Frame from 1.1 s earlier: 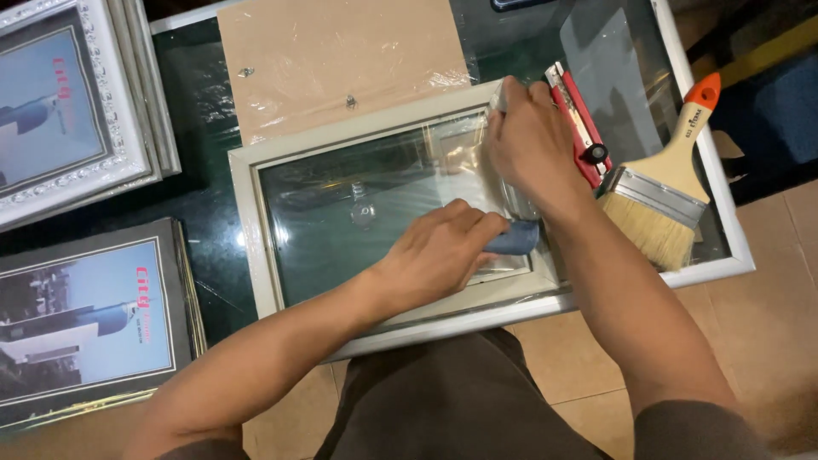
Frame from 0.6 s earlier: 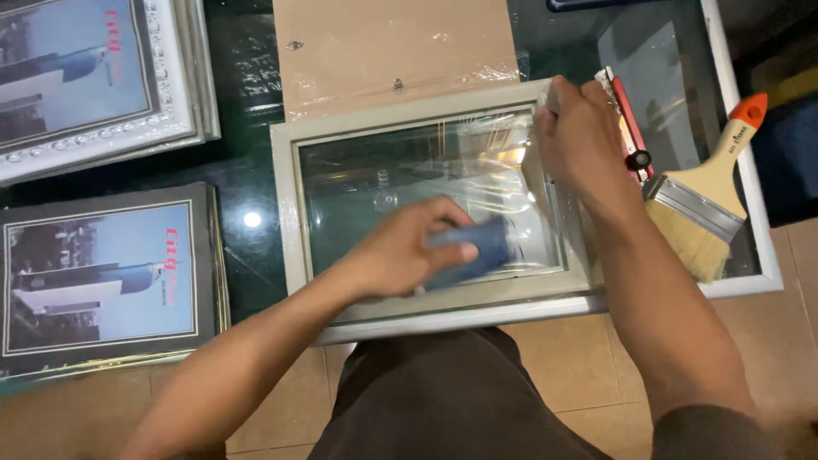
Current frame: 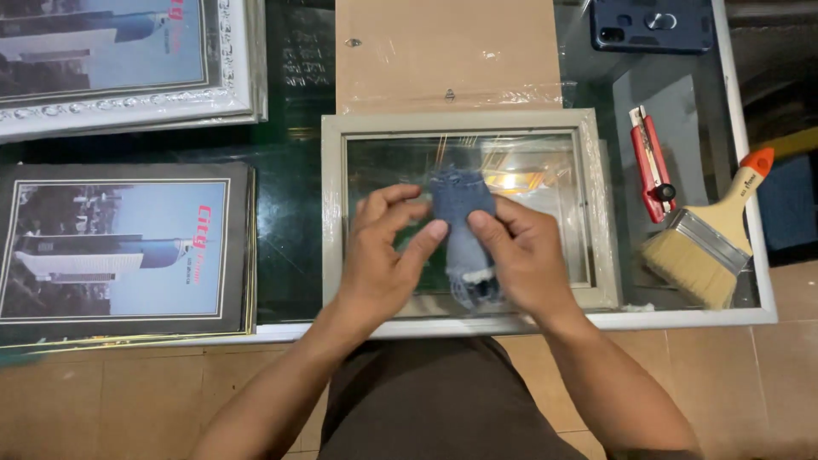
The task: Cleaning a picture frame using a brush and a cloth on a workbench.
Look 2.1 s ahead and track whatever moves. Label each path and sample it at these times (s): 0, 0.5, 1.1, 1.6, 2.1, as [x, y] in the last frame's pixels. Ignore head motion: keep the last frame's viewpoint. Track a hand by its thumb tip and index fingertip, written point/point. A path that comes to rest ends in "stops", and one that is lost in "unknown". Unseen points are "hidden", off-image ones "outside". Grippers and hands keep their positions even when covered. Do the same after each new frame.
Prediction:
blue cloth: [464, 234] [456, 162] [551, 182] [562, 214] [436, 212]
left hand: [434, 222]/[424, 205] [340, 225]/[321, 188] [387, 335]/[326, 215] [388, 328]/[328, 213] [389, 330]/[320, 215]
right hand: [485, 210]/[475, 225] [448, 184]/[460, 159] [531, 201]/[545, 175] [565, 201]/[574, 181] [435, 202]/[436, 182]

